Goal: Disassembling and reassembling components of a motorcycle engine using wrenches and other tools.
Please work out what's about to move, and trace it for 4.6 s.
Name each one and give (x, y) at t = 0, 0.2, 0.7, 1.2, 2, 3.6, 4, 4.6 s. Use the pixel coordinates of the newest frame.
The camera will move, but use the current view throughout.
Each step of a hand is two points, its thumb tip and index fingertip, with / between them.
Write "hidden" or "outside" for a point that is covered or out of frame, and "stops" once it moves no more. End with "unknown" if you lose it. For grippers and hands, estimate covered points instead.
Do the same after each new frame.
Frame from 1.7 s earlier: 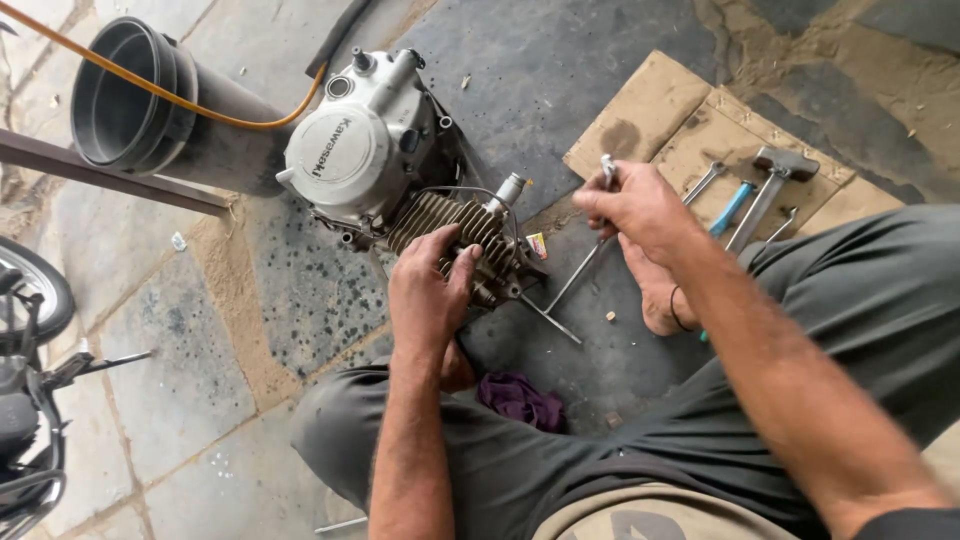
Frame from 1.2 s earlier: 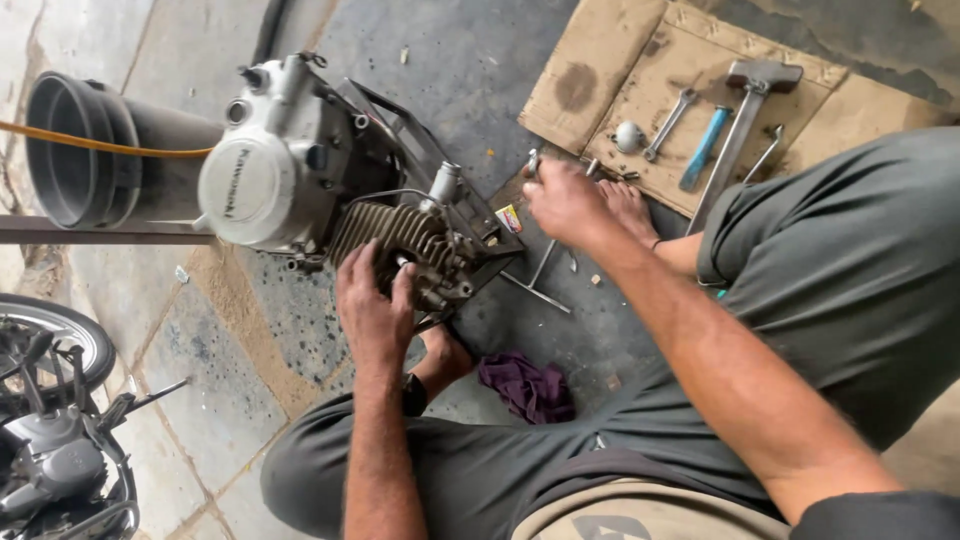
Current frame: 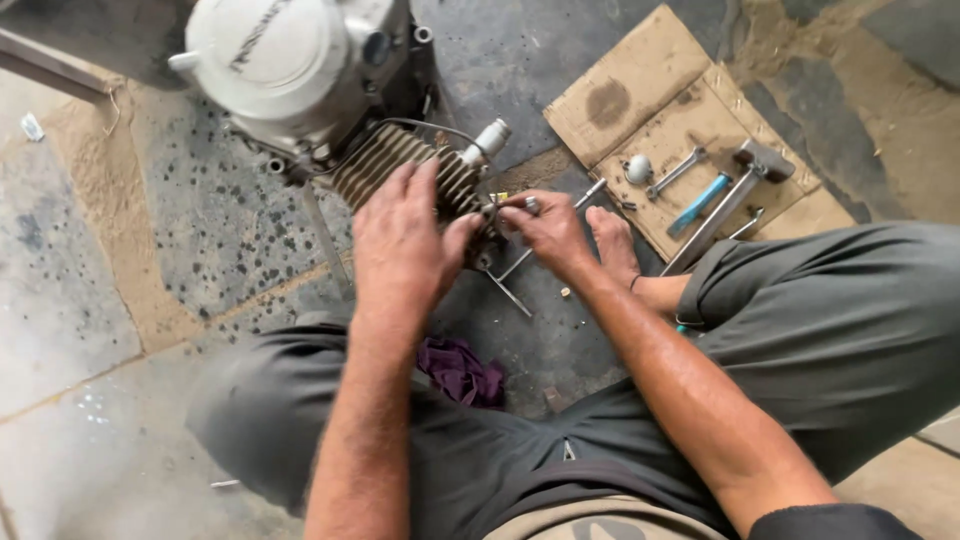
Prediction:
small silver ring spanner: (513, 207) (590, 180) hidden hidden hidden hidden hidden hidden
left hand: (473, 220)/(423, 160) (478, 213)/(427, 150) (325, 373)/(312, 372) (511, 441)/(458, 430) (478, 387)/(452, 370) (246, 376)/(251, 378) (76, 325)/(77, 310) (386, 197)/(359, 162)
right hand: (508, 210)/(505, 202) (567, 172)/(572, 163) unknown

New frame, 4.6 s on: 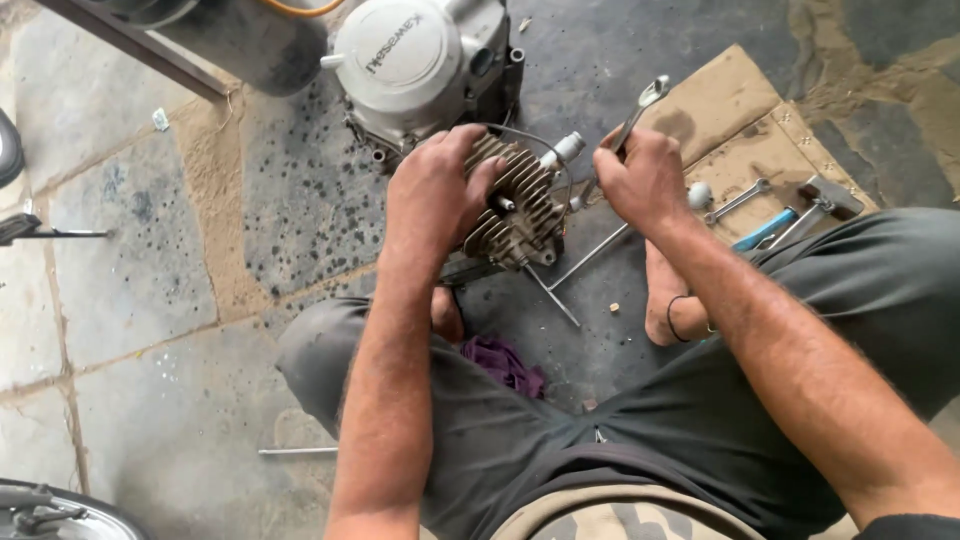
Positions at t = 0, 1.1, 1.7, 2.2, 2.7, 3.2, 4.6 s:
long offset ring spanner: (619, 141) (683, 164) (641, 253) (634, 250) (612, 258) hidden (634, 259)
left hand: (499, 162)/(479, 130) (512, 190)/(494, 146) (508, 201)/(487, 159) (511, 204)/(491, 160) stops
right hand: (603, 147)/(602, 152) (655, 156)/(667, 181) (625, 235)/(623, 232) (620, 240)/(606, 212) (585, 252)/(601, 250) (574, 244)/(584, 244) (624, 246)/(614, 243)

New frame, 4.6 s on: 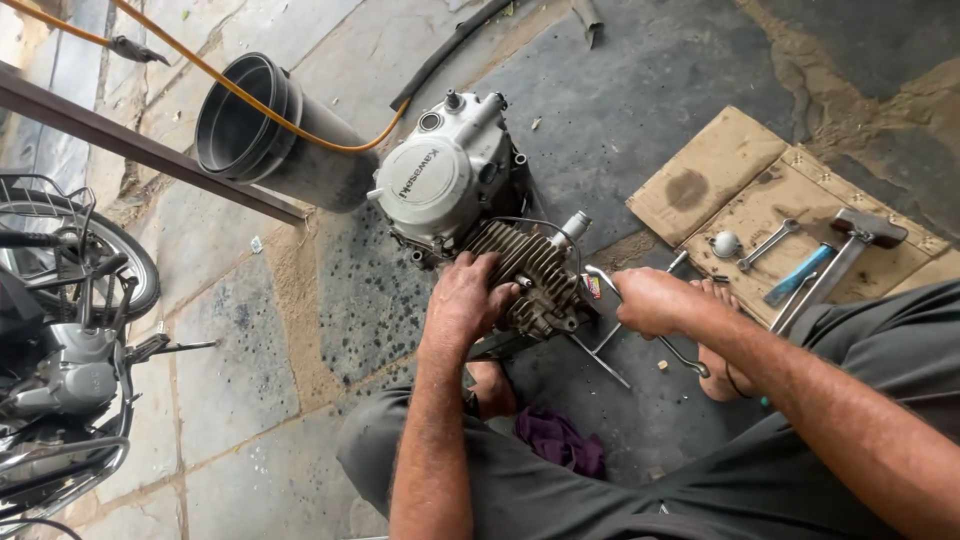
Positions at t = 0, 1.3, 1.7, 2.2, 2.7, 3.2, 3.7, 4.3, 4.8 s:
long offset ring spanner: (645, 321) (625, 291) (628, 306) (633, 325) (630, 321) (659, 288) (649, 333) (631, 331) (624, 340)
right hand: (632, 310)/(624, 308) (595, 277)/(582, 272) (583, 264)/(575, 259) (589, 265)/(589, 278) (584, 266)/(594, 284) (632, 257)/(642, 258) (629, 326)/(628, 332) (615, 325)/(596, 314) (607, 332)/(605, 308)

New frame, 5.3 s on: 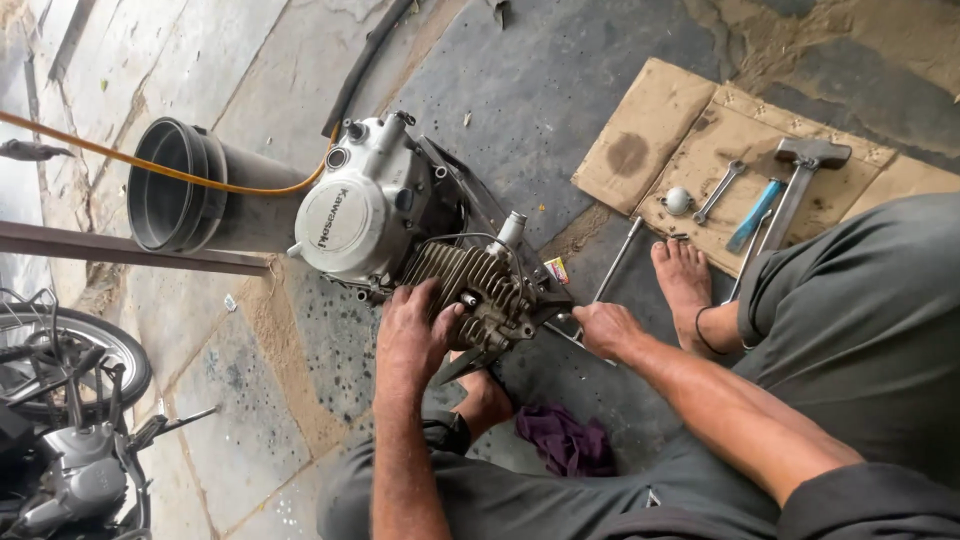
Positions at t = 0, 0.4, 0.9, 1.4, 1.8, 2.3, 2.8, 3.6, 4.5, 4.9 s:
long offset ring spanner: (585, 327) (583, 305) (593, 314) (619, 329) (646, 359) (647, 365) stops
long T-handle socket wrench: (609, 278) (609, 278) (609, 278) (609, 278) (609, 278) (605, 282) (620, 279) (622, 228) (617, 241) (611, 244)
left hand: (458, 306)/(433, 277) (462, 301)/(438, 271) (467, 297)/(443, 269) (466, 299)/(443, 270) (464, 298)/(436, 267) (467, 302)/(437, 259) (471, 301)/(438, 261) (465, 297)/(438, 262) (467, 297)/(442, 267) (495, 294)/(459, 255)
right hand: (576, 322)/(576, 313) (577, 303)/(574, 295) (579, 323)/(557, 316) (602, 329)/(602, 323) (629, 365)/(628, 359) (570, 350)/(571, 345) (578, 361)/(581, 349) (661, 145)/(656, 141) (691, 172)/(696, 159) (666, 174)/(668, 186)

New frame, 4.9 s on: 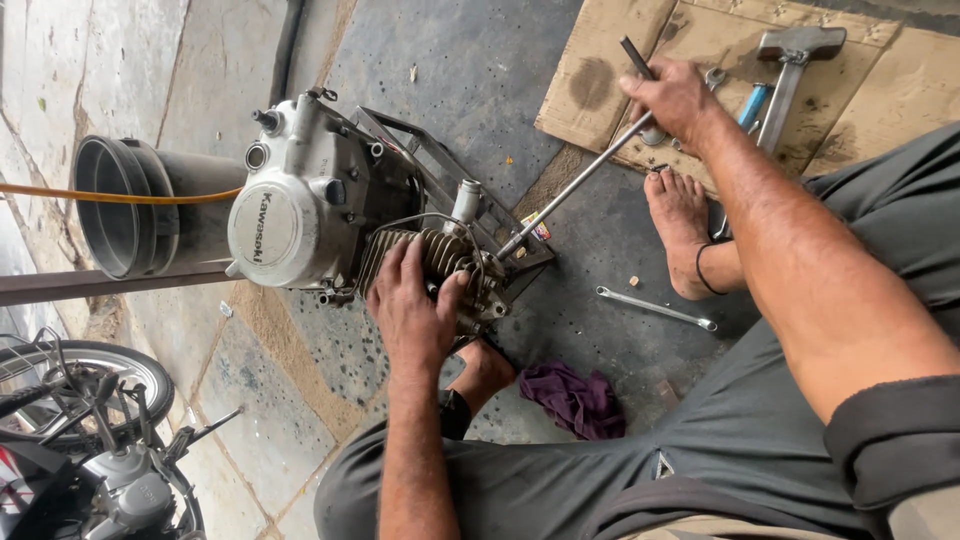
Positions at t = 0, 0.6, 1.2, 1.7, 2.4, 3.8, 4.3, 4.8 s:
long T-handle socket wrench: (582, 179) (566, 170) (570, 165) (572, 149) (586, 151) (645, 70) (619, 241) (618, 243)
left hand: (459, 273)/(412, 240) (460, 263)/(407, 233) (451, 258)/(404, 234) (437, 261)/(394, 244) (430, 264)/(392, 253) (421, 270)/(389, 260) (426, 269)/(390, 257) (431, 259)/(395, 246)
right hand: (625, 83)/(631, 96) (588, 66)/(622, 61) (632, 37)/(635, 65) (639, 40)/(615, 79) (636, 73)/(617, 91) outside (596, 211)/(593, 208) (511, 204)/(516, 217)

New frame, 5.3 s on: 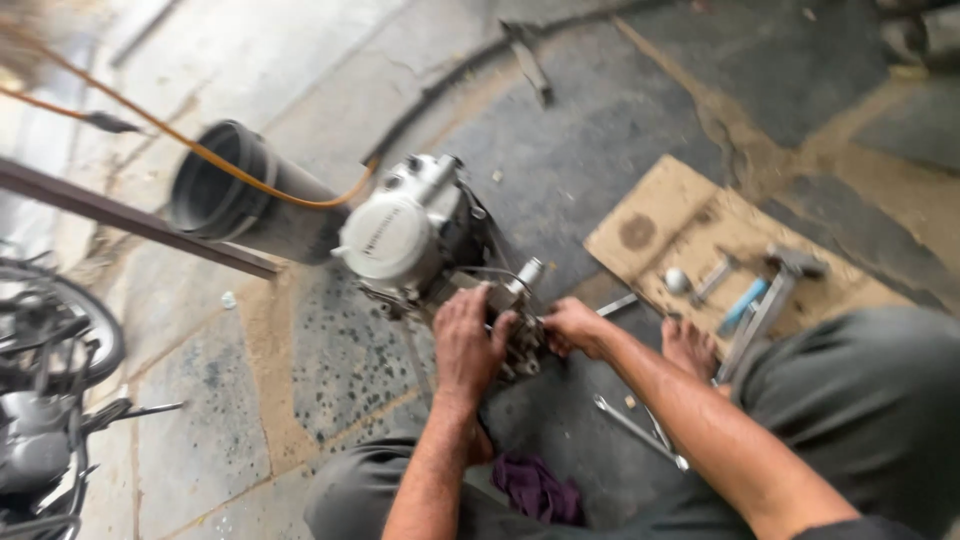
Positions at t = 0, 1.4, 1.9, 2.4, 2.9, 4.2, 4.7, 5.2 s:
left hand: (509, 312)/(481, 281) (438, 317)/(391, 271) (449, 315)/(403, 268) (448, 311)/(404, 263) (452, 312)/(410, 263) (454, 315)/(410, 266) stops
right hand: (540, 319)/(541, 323) (547, 335)/(546, 344) (557, 331)/(549, 329) (550, 323)/(554, 334) (542, 330)/(540, 328) (539, 330)/(535, 332) (538, 333)/(538, 347) (536, 327)/(534, 336)

